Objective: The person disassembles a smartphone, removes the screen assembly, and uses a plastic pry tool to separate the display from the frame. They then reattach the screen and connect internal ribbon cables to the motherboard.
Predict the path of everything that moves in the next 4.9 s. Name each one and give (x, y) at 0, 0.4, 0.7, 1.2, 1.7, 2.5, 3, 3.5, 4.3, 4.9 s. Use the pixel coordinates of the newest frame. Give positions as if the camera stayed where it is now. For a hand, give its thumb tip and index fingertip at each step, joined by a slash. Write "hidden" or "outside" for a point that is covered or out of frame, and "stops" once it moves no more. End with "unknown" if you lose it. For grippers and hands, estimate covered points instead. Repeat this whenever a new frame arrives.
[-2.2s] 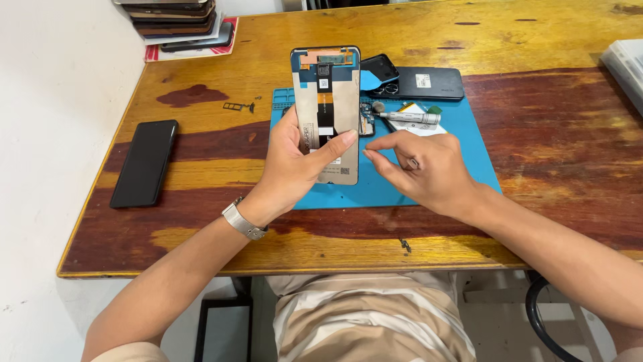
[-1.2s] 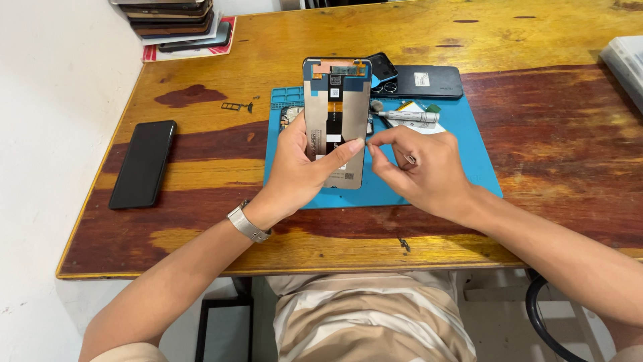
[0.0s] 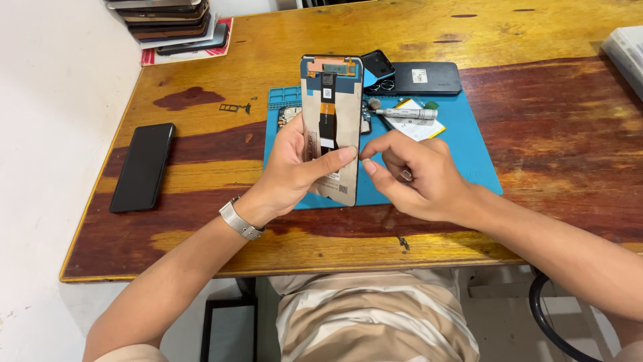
smartphone display panel with ribbon cable: (332, 129) (333, 127) (332, 127) (344, 152) (330, 180) (332, 180) stops
metal pry tool with red grip: (406, 175) (409, 169) (409, 169) (420, 173) (434, 178) (433, 174) (428, 181) (428, 183) (428, 177) (425, 173)
left hand: (349, 153)/(344, 120) (353, 155)/(347, 122) (352, 154)/(347, 120) (351, 161)/(335, 153) (343, 191)/(337, 189) (347, 189)/(332, 198) (352, 188)/(333, 198) (350, 189)/(335, 197) (354, 189)/(329, 203) (351, 189)/(330, 198)
right hand: (369, 166)/(370, 157) (369, 162)/(372, 157) (370, 163)/(371, 158) (368, 157)/(378, 148) (373, 164)/(386, 160) (376, 159)/(389, 156) (384, 162)/(375, 154) (383, 164)/(376, 154) (376, 155)/(378, 147) (374, 153)/(374, 145)

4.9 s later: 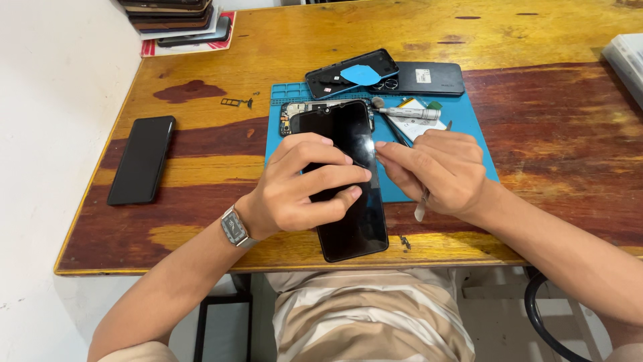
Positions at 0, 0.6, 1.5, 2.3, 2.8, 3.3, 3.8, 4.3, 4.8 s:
smartphone display panel with ribbon cable: (343, 179) (342, 178) (342, 178) (343, 179) (310, 125) (310, 122) (311, 125) (312, 127) (313, 136)
metal pry tool with red grip: (433, 174) (431, 173) (429, 172) (428, 173) (414, 176) (409, 171) (407, 175) stops
left hand: (358, 188)/(337, 196) (361, 185)/(336, 196) (361, 184)/(340, 191) (357, 186)/(346, 189) (349, 145)/(340, 117) (344, 137)/(332, 110) (343, 137)/(332, 115) (345, 143)/(336, 122) (347, 155)/(338, 127)
right hand: (382, 152)/(382, 144) (383, 151)/(382, 144) (385, 148)/(382, 142) (384, 147)/(382, 141) (378, 146)/(379, 131) (374, 155)/(372, 139) (371, 160)/(370, 150) (373, 164)/(372, 162) (373, 165)/(373, 165)

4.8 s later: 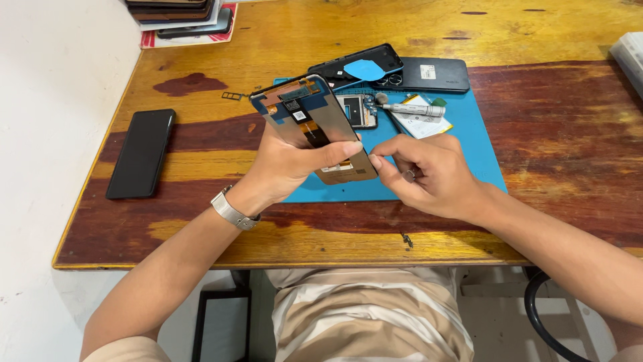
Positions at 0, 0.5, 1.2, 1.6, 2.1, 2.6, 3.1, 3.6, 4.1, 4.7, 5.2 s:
smartphone display panel with ribbon cable: (316, 131) (317, 132) (313, 124) (318, 132) (310, 115) (314, 113) (321, 128) (326, 131) (320, 126) (323, 130) (322, 132)
metal pry tool with red grip: (410, 175) (408, 167) (418, 164) (405, 181) (433, 107) (418, 125) (385, 148) (388, 144) (388, 146) (381, 151) (380, 151)
left hand: (351, 150)/(341, 122) (352, 147)/(344, 130) (348, 141)/(334, 113) (354, 144)/(344, 124) (343, 122)/(332, 101) (322, 99)/(328, 90) (301, 87)/(320, 92) (318, 100)/(323, 95) (329, 109)/(322, 96) (331, 113)/(323, 103) (331, 115)/(328, 108)
right hand: (376, 161)/(376, 161) (376, 154)/(373, 154) (377, 151)/(372, 147) (374, 158)/(373, 151) (426, 94)/(405, 118) (388, 132)/(383, 122) (390, 159)/(375, 131) (393, 163)/(376, 130) (395, 163)/(377, 123) (386, 170)/(370, 134) (384, 170)/(367, 136)

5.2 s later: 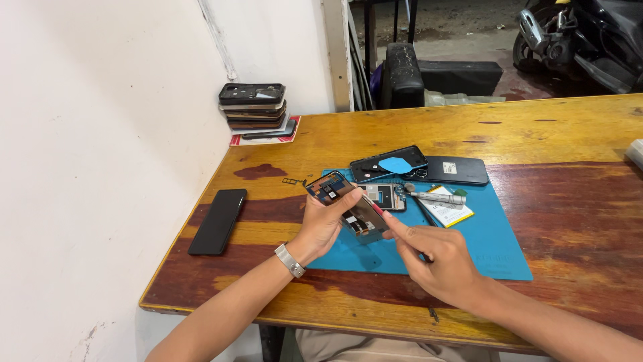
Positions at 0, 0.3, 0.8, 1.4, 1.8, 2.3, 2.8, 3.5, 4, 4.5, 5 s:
smartphone display panel with ribbon cable: (349, 207) (350, 208) (348, 204) (347, 207) (350, 210) (357, 218) (355, 217) (349, 211) (347, 209) (340, 208) (344, 220)
metal pry tool with red grip: (394, 224) (393, 223) (388, 222) (388, 226) (388, 225) (386, 222) (390, 224) (391, 221) (383, 336) (384, 253) (385, 191)
left hand: (355, 194)/(353, 189) (355, 193)/(352, 191) (328, 177)/(340, 177) (330, 182)/(344, 185) (338, 191)/(351, 192) (356, 212)/(360, 202) (349, 199)/(355, 198) (351, 192)/(352, 190) (358, 189)/(362, 189) (345, 186)/(358, 185) (356, 196)/(360, 177)
right hand: (399, 240)/(382, 212) (399, 238)/(382, 210) (398, 243)/(379, 209) (397, 247)/(380, 216) (398, 246)/(381, 217) (398, 241)/(381, 213) (402, 242)/(386, 218) (403, 239)/(388, 218) outside/(393, 339) outside (407, 203)/(391, 180)

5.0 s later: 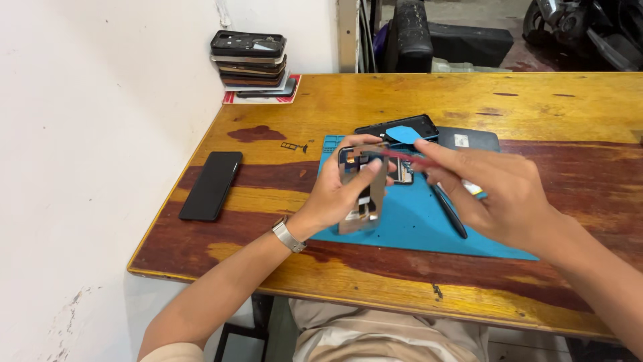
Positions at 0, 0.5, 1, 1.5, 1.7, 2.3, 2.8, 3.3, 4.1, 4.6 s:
smartphone display panel with ribbon cable: (362, 189) (361, 192) (363, 193) (365, 195) (366, 196) (371, 199) (342, 231) (336, 230) (343, 219) (343, 220)
metal pry tool with red grip: (414, 159) (435, 154) (432, 157) (435, 169) (436, 181) (436, 187) (440, 168) (415, 200) (423, 221) (424, 229)
left hand: (378, 164)/(382, 144) (374, 159)/(384, 160) (375, 160)/(386, 162) (378, 164)/(391, 166) (382, 167)/(394, 165) (389, 175)/(398, 169) (383, 238)/(377, 221) (373, 259)/(366, 202) (376, 250)/(377, 199) (375, 251)/(379, 200)
right hand: (436, 174)/(423, 147) (459, 161)/(447, 152) (458, 161)/(446, 152) (454, 178)/(451, 166) (450, 193)/(457, 187) (448, 196)/(456, 193) (453, 166)/(452, 159) (415, 199)/(417, 194) (412, 226)/(403, 215) (412, 233)/(402, 221)

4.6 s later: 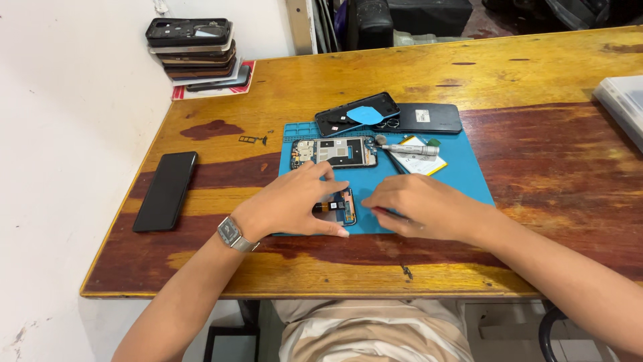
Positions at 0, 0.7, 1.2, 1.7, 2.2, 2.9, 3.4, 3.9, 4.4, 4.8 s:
smartphone display panel with ribbon cable: (309, 211) (311, 209) (312, 182) (325, 179) (327, 178) (329, 179) (332, 181) (334, 182) (335, 179) (338, 178)
metal pry tool with red grip: (390, 211) (385, 207) (390, 133) (378, 167) (372, 175) (371, 177) (369, 178) (368, 174) (368, 168) (366, 167)
left hand: (344, 239)/(344, 186) (343, 236)/(339, 184) (343, 182)/(330, 162) (346, 169)/(336, 163) (349, 170)/(339, 158) (349, 171)/(338, 167) (352, 173)/(343, 168) (353, 171)/(347, 166) (353, 172)/(346, 160) (355, 173)/(349, 159)
right hand: (379, 216)/(368, 206) (374, 209)/(361, 193) (381, 200)/(372, 131) (378, 177)/(359, 145) (375, 180)/(353, 156) (371, 183)/(358, 168) (370, 183)/(359, 174) (370, 180)/(363, 170) (371, 172)/(364, 166) (371, 172)/(367, 162)

